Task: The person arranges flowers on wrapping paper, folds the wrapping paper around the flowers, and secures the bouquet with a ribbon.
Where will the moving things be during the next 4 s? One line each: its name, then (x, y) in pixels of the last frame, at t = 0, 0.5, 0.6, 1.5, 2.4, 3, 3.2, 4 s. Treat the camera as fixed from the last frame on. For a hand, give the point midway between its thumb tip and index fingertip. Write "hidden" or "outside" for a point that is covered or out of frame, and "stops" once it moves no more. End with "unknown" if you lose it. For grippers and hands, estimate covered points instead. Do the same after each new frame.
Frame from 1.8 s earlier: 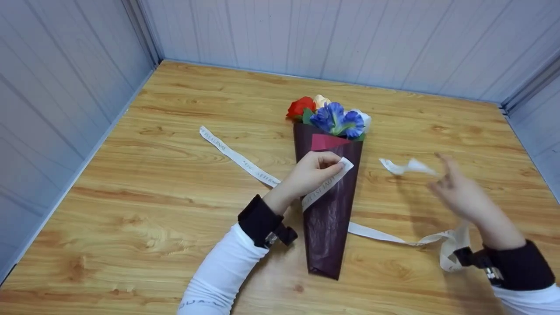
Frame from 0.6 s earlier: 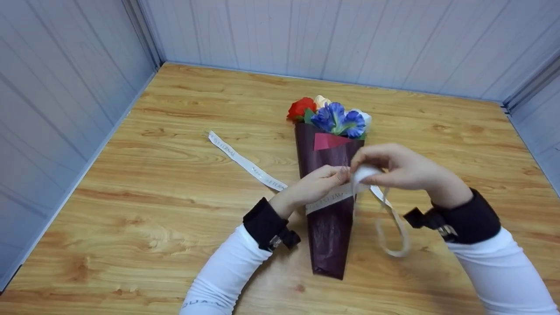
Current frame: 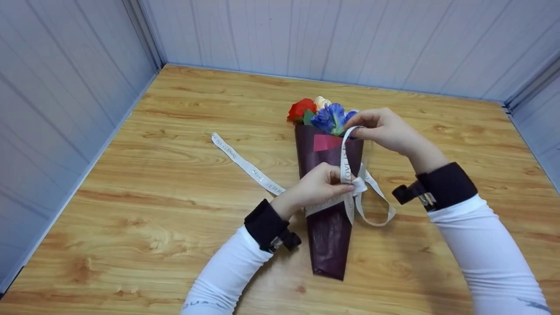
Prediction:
left hand: (352, 188) (352, 182) (351, 181) (350, 185) (335, 185) (331, 183) (333, 182) (335, 197)
right hand: (345, 130) (354, 139) (350, 154) (338, 172) stops

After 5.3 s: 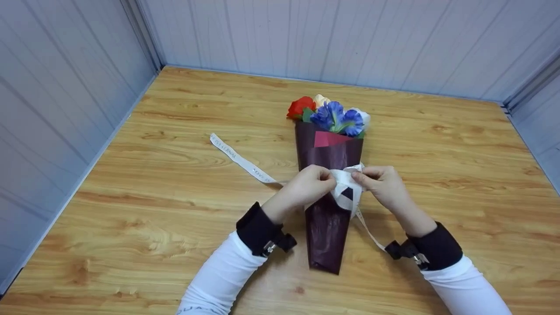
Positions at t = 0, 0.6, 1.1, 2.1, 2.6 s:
left hand: (328, 185) (328, 183) (328, 185) (324, 172) (317, 155)
right hand: (348, 175) (355, 177) (355, 185) (378, 187) (358, 182)

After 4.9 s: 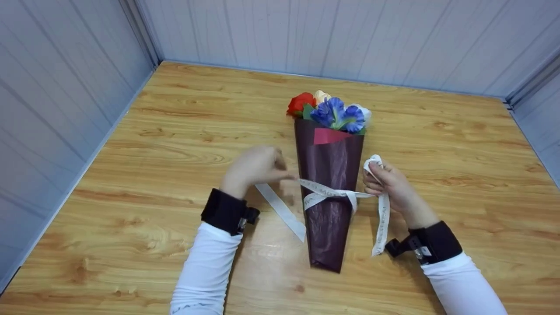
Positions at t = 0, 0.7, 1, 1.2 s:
right hand: (368, 169) (358, 197) (361, 198) (366, 196)

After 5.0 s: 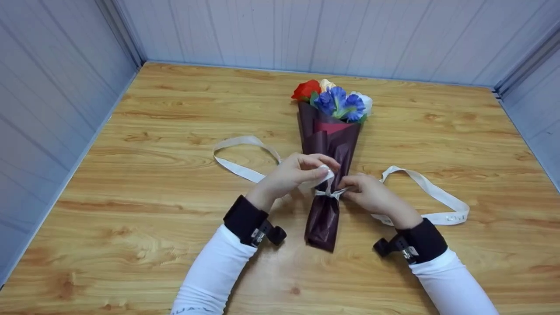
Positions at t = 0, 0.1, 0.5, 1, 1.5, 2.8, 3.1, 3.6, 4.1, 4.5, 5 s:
left hand: (327, 175) (330, 170) (328, 158) (327, 158) (328, 159) (330, 162) (330, 161) (326, 158) (321, 149) (320, 161) (330, 169)
right hand: (338, 192) (337, 192) (335, 190) (384, 188) (351, 141) (322, 159) (327, 150) (325, 151) (326, 154) stops

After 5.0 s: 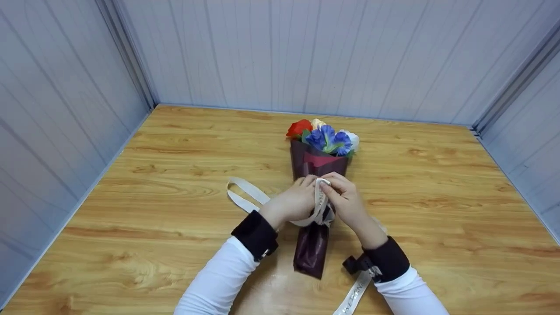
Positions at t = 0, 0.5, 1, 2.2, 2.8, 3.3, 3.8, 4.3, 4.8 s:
white printed ribbon: (318, 218) (317, 218) (310, 214) (306, 215) (308, 209) (305, 213) (305, 216) stops
left hand: (320, 197) (312, 198) (286, 196) (249, 165) (330, 234) (333, 269) (344, 257) (320, 192) (316, 189)
right hand: (314, 183) (321, 180) (330, 180) (333, 179) (329, 177) (330, 178) (328, 181) (325, 182) (313, 207)

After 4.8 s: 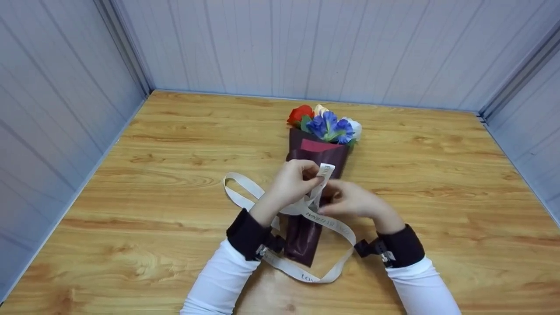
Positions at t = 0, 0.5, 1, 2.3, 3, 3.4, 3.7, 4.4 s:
white printed ribbon: (307, 210) (307, 209) (309, 204) (318, 198) (318, 193) (317, 196) stops
left hand: (319, 178) (321, 180) (320, 181) (316, 179) (308, 176) (305, 176) (302, 176) (293, 178)
right hand: (316, 197) (313, 210) (309, 193) unknown

